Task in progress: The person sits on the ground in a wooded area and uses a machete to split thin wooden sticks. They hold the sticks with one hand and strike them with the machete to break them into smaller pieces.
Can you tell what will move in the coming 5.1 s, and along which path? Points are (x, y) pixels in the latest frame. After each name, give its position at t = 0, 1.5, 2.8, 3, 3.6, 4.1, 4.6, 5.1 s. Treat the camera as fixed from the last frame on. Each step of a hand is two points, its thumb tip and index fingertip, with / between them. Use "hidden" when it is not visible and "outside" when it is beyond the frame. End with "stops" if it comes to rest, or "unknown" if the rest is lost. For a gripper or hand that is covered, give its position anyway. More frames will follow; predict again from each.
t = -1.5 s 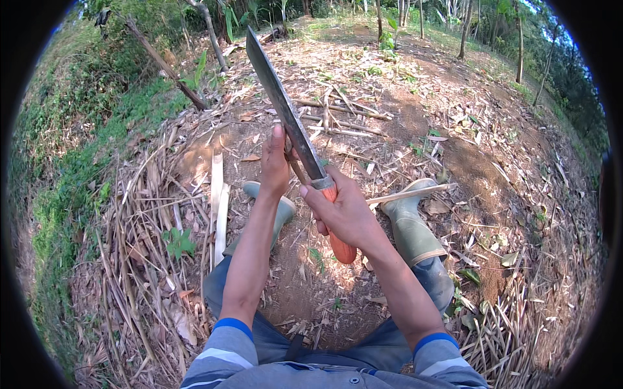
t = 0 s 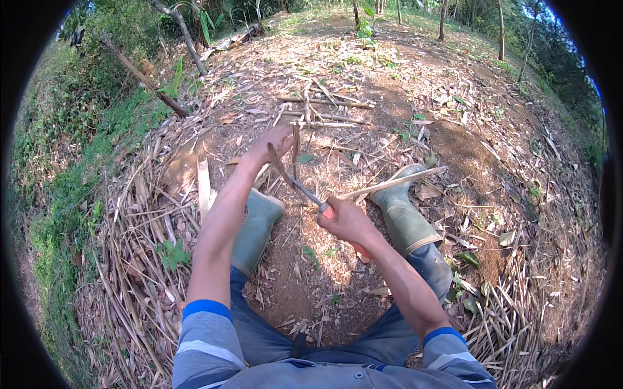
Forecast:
machete with orange handle: (310, 195) (324, 262) (334, 271) (333, 271) (335, 274) (339, 280) (343, 266) (372, 174)
thin bamboo strip: (295, 156) (258, 195) (276, 156) (319, 159) (357, 171) stops
long bamboo stick: (391, 183) (391, 183) (391, 183) (391, 183) (382, 173) (389, 174) (336, 124) (291, 156)
left hand: (295, 136)/(296, 127) (200, 154)/(223, 158) (178, 146)/(190, 146) (222, 165)/(236, 165) (322, 204)/(318, 202) (350, 216)/(346, 212) (330, 190)/(326, 182) (313, 190)/(304, 181)
right hand: (320, 221)/(330, 212) (325, 278)/(332, 276) (344, 293)/(350, 291) (345, 293)/(352, 291) (344, 294)/(351, 293) (345, 296)/(352, 294) (340, 291)/(342, 291) (361, 237)/(369, 221)

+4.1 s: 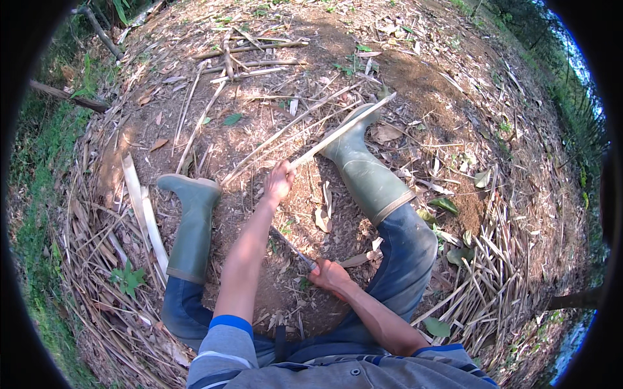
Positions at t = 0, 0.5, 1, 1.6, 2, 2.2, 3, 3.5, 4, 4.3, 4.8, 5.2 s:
machete with orange handle: (300, 255) (299, 242) (310, 136) (156, 97) (134, 103) (136, 108) (85, 36) hidden hidden (199, 132) (196, 115) (214, 127)
long bamboo stick: (339, 133) (250, 67) (191, 136) (196, 145) (196, 143) (196, 139) (190, 111) (192, 75) (191, 87) (195, 167) (194, 155) (215, 163)
left hand: (294, 175)/(288, 170) (259, 158)/(253, 148) (233, 169)/(220, 159) (226, 183)/(224, 173) (227, 187)/(223, 177) (227, 187)/(224, 175) (226, 176)/(214, 160) (234, 169)/(225, 165) (247, 181)/(233, 180) (143, 186)/(126, 167) (105, 196)/(95, 173) (153, 182)/(108, 151)
right hand: (312, 272)/(318, 266) (305, 272)/(307, 269) (312, 234)/(319, 205) (207, 226)/(224, 165) (186, 238)/(207, 172) (188, 221)/(212, 167) (131, 252)/(191, 170) unknown

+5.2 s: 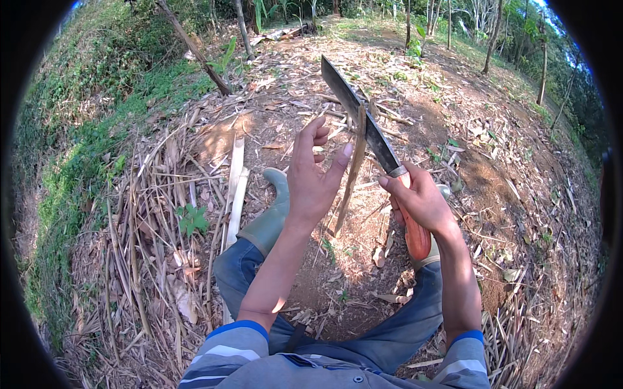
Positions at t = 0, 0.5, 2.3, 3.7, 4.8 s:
machete with orange handle: (378, 146) (368, 148) (371, 158) (327, 225) (342, 264)
long bamboo stick: (354, 167) (346, 168) (355, 168) (304, 174) (327, 181)
left hand: (346, 150)/(321, 124) (341, 130)/(314, 108) (323, 124)/(315, 137) (290, 129)/(288, 111) (329, 126)/(328, 143)
right hand: (384, 183)/(389, 188) (370, 175)/(379, 180) (405, 178)/(410, 168) (336, 247)/(345, 240) (347, 284)/(355, 280)

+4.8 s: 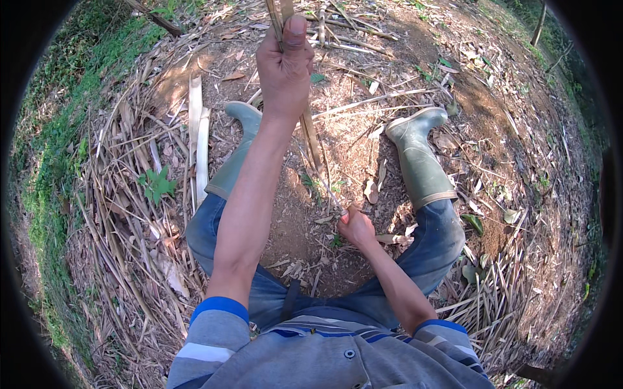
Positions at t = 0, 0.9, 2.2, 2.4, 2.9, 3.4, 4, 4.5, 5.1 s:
machete with orange handle: (333, 199) (333, 196) (333, 196) (333, 196) (333, 196) (332, 209) (405, 184) (391, 185) (382, 179)
thin bamboo strip: (360, 103) (360, 103) (381, 102) (374, 64) (335, 97) (319, 112) (355, 59) (303, 34) (289, 73)
long bamboo stick: (303, 107) (297, 133) (403, 161) (399, 155) (340, 151) (322, 124) (332, 177) (332, 177) (331, 171)
left hand: (298, 24)/(300, 52) (258, 34)/(281, 43) (329, 116)/(329, 110) (343, 108)/(337, 109) (340, 160)/(348, 163) (312, 155)/(313, 157) (304, 103)/(302, 111) (263, 74)/(252, 60) (306, 247)/(300, 235)
right hand: (341, 222)/(350, 216) (329, 222)/(326, 211) (382, 206)/(383, 205) (382, 203)/(380, 203) (348, 193)/(348, 182) (341, 242)/(352, 227) (372, 221)/(378, 218) (364, 222)/(369, 220) (358, 221)/(361, 224)

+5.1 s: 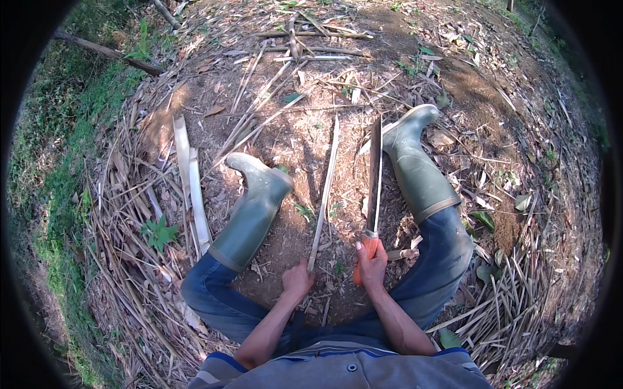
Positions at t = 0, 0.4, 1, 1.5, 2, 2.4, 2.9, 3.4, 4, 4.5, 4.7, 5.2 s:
machete with orange handle: (374, 199) (377, 198) (354, 167) (197, 153) (190, 142) (187, 118) (249, 82) (318, 30) (326, 121) (308, 152) (328, 193) (320, 188)
long bamboo stick: (326, 193) (293, 203) (243, 149) (295, 125) (294, 122) (301, 116) (311, 119) (301, 96) (303, 81) (247, 91) (250, 105) (218, 127)
left hand: (313, 274)/(305, 263) (267, 271)/(263, 256) (191, 155)/(183, 138) (287, 124)/(274, 110) (295, 126)/(282, 108) (299, 124)/(287, 105) (301, 121)/(290, 101) (277, 32)/(242, 7) (301, 54)/(290, 45) (272, 65)/(268, 58) (277, 73)/(275, 64) (166, 98)/(193, 94)
right hand: (358, 245)/(362, 246) (360, 249)/(368, 245) (352, 250)/(363, 227) (319, 235)/(345, 174) (321, 230)/(349, 173) (325, 225)/(356, 171) (332, 191)/(356, 149) (358, 157)/(388, 131) (330, 144)/(345, 135) (307, 166)/(324, 157) (333, 205)/(345, 202) (319, 221)/(313, 215)

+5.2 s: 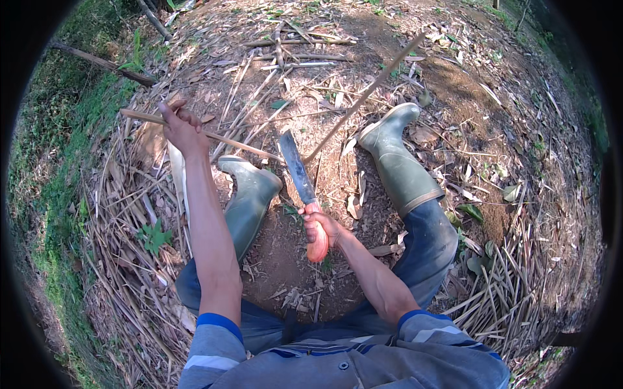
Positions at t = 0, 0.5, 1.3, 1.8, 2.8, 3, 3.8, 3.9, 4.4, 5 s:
machete with orange handle: (303, 187) (333, 186) (264, 195) (314, 199) (253, 202) (269, 203) (305, 198) (291, 193) (267, 194) (254, 198)
long bamboo stick: (206, 133) (203, 148) (199, 172) (197, 171) (200, 182) (198, 187) (200, 169) (200, 170) (203, 183) (212, 178)
left hand: (159, 107)/(183, 102) (141, 147)/(156, 129) (147, 180)/(164, 162) (139, 177)/(154, 165) (159, 178)/(165, 173) (153, 185)/(158, 179) (152, 173)/(161, 159) (154, 168)/(160, 160) (156, 181)/(165, 179) (161, 176)/(170, 173)
right hand: (305, 220)/(300, 215) (332, 214)/(336, 205) (297, 231)/(299, 217) (330, 228)/(337, 220) (285, 241)/(288, 225) (299, 242)/(301, 225) (317, 237)/(323, 224) (306, 239)/(311, 225) (295, 234)/(298, 220) (290, 242)/(293, 224)

